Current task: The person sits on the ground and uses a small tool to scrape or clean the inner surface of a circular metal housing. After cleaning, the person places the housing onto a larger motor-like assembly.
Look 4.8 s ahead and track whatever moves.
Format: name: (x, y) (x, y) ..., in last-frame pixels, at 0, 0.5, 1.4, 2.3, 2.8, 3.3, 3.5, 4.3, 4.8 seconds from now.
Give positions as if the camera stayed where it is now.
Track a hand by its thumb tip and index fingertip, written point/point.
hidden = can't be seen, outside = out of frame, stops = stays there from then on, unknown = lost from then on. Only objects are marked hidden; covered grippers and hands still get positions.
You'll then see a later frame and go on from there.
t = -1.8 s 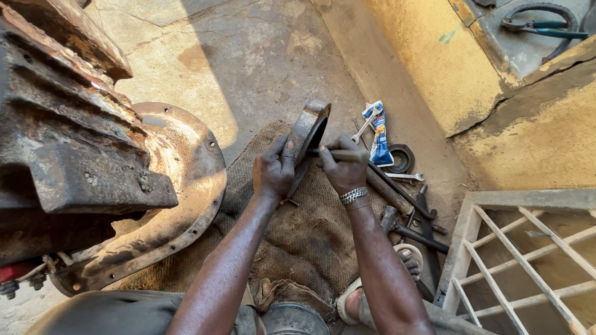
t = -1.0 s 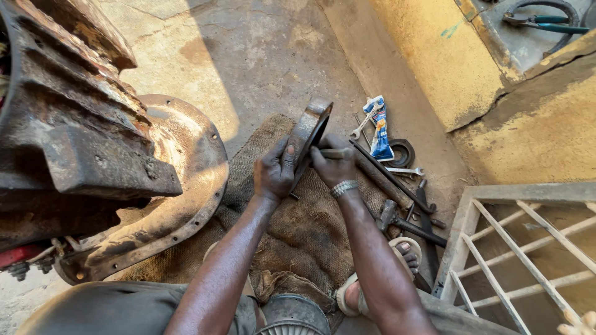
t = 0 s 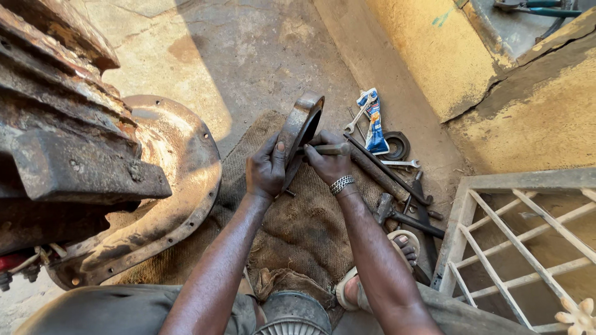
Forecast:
metal chisel rod: (326, 149) (326, 154) (334, 158) (330, 158) (334, 155) (334, 154) (335, 151) (320, 151) (339, 159)
left hand: (282, 142)/(284, 130) (277, 141)/(281, 130) (278, 141)/(282, 132) (282, 136)/(284, 128) (284, 134)/(284, 124) (290, 126)/(291, 118) (292, 121)/(295, 114) (272, 144)/(274, 133) (315, 107)/(291, 97)
right hand: (307, 145)/(311, 146) (319, 144)/(320, 150) (321, 142)/(322, 149) (318, 143)/(320, 151) (320, 140)/(323, 147) (315, 142)/(322, 147) (319, 138)/(325, 144) (306, 144)/(312, 145) (325, 157)/(338, 155)

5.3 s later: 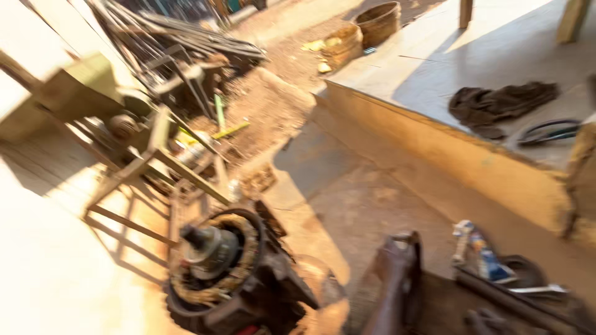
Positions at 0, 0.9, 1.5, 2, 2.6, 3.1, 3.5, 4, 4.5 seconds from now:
metal chisel rod: (467, 305) (472, 325) (486, 300) (433, 280) (432, 286) (433, 292) (444, 291) stops
left hand: (412, 227)/(391, 233) (414, 247)/(394, 247) (391, 252)/(386, 255) (380, 269)/(394, 281) (377, 276)/(392, 284) (382, 273)/(399, 281) (387, 264)/(402, 270) (391, 261)/(404, 268) (391, 260)/(404, 263)
right hand: (462, 292)/(471, 302) (456, 303)/(463, 304) (473, 281)/(468, 286) (411, 274)/(416, 285) (406, 278)/(414, 288) (409, 278)/(414, 288) (419, 278)/(422, 287) (418, 281)/(424, 288) (421, 279)/(429, 290)

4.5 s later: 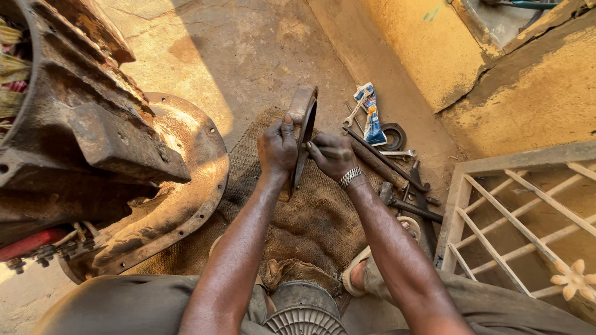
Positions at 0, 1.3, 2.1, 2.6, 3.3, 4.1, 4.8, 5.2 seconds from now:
round metal end cover: (301, 137) (290, 148) (305, 122) (307, 121) stops
metal chisel rod: (329, 151) (329, 166) (354, 146) (329, 138) (332, 135) (334, 138) (339, 139) (332, 135)
left hand: (287, 117)/(299, 121) (304, 125)/(276, 125) (306, 123)/(292, 100) (303, 102)/(298, 107) (310, 102)/(300, 104) (306, 93)/(296, 110) (306, 96)/(302, 106) (308, 99)/(298, 110)
right hand: (311, 139)/(315, 149) (315, 166)/(317, 166) (344, 133)/(343, 138) (310, 128)/(314, 132) (314, 126)/(321, 133) (314, 129)/(321, 133) (318, 127)/(324, 132) (316, 127)/(319, 135)

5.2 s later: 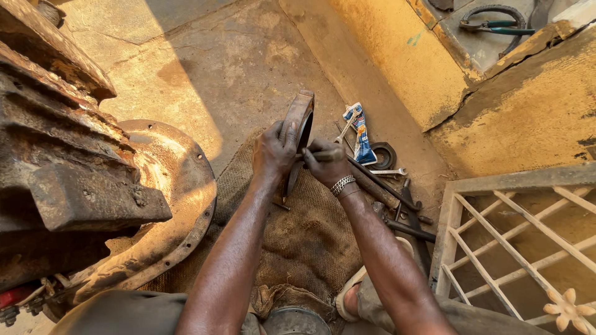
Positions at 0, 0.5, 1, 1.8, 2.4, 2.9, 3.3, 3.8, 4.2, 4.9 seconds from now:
metal chisel rod: (322, 155) (321, 158) (322, 162) (316, 167) (324, 166) (325, 171) (328, 174) (324, 174) (330, 173) (317, 169)
left hand: (296, 122)/(288, 131) (292, 125)/(286, 129) (291, 127)/(283, 128) (284, 136)/(282, 141) (292, 140)/(280, 136) (292, 139)/(284, 137) (296, 143)/(279, 133) (291, 139)/(286, 142) (291, 141)/(287, 146) (283, 145)/(281, 145)
right hand: (306, 148)/(309, 155) (307, 148)/(310, 155) (305, 148)/(308, 157) (300, 155)/(301, 160) (306, 153)/(311, 162) (309, 155)/(312, 163) (310, 158)/(313, 166) (309, 160)/(312, 167) (311, 159)/(315, 165) (306, 154)/(307, 161)

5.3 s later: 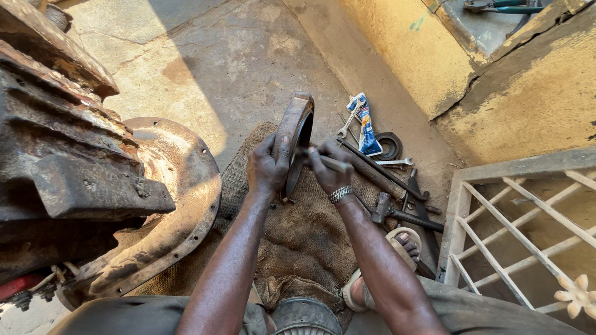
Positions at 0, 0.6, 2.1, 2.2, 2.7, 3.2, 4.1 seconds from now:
round metal end cover: (295, 142) (295, 143) (292, 143) (292, 143) (293, 147) (283, 150) (292, 133)
metal chisel rod: (329, 162) (329, 161) (315, 141) (318, 149) (326, 157) (331, 171) (340, 180)
left hand: (285, 140)/(284, 142) (285, 139)/(284, 140) (284, 140)/(284, 143) (284, 139)/(282, 138) (291, 138)/(276, 145) (294, 124)/(264, 125) (292, 116)/(273, 125)
right hand: (312, 148)/(316, 155) (314, 146)/(316, 156) (300, 138)/(303, 143) (297, 140)/(301, 144) (316, 146)/(318, 153) (322, 171)/(330, 180) (327, 180)/(328, 180)

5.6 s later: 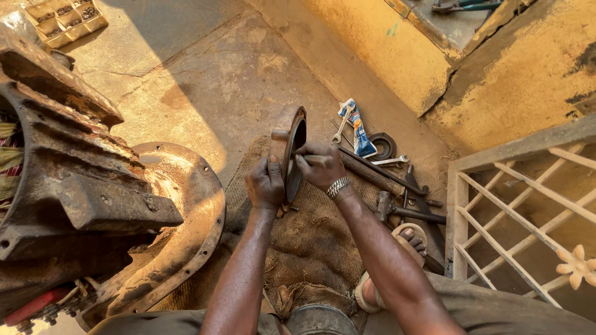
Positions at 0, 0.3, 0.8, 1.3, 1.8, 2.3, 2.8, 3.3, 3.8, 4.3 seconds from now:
round metal end cover: (290, 156) (291, 153) (292, 154) (296, 144) (298, 142) (295, 149) (293, 154) (292, 156) (294, 154) (298, 148)
metal chisel rod: (315, 160) (320, 165) (316, 165) (326, 163) (326, 160) (327, 158) (328, 168) (326, 172) (322, 172) (325, 167)
left hand: (273, 155)/(276, 172) (275, 151)/(281, 167) (276, 154)/(281, 169) (288, 140)/(291, 158) (290, 137)/(292, 155) (281, 146)/(282, 161) (277, 160)/(273, 170) (274, 167)/(273, 179) (278, 166)/(277, 182) (283, 157)/(286, 170)
right hand: (297, 153)/(297, 155) (302, 161)/(302, 161) (301, 159)/(301, 159) (308, 158)/(312, 158) (308, 156)/(311, 154) (306, 152)/(308, 153) (306, 159)/(308, 160) (303, 163)/(304, 164) (306, 162)/(308, 163) (308, 163)/(313, 163)

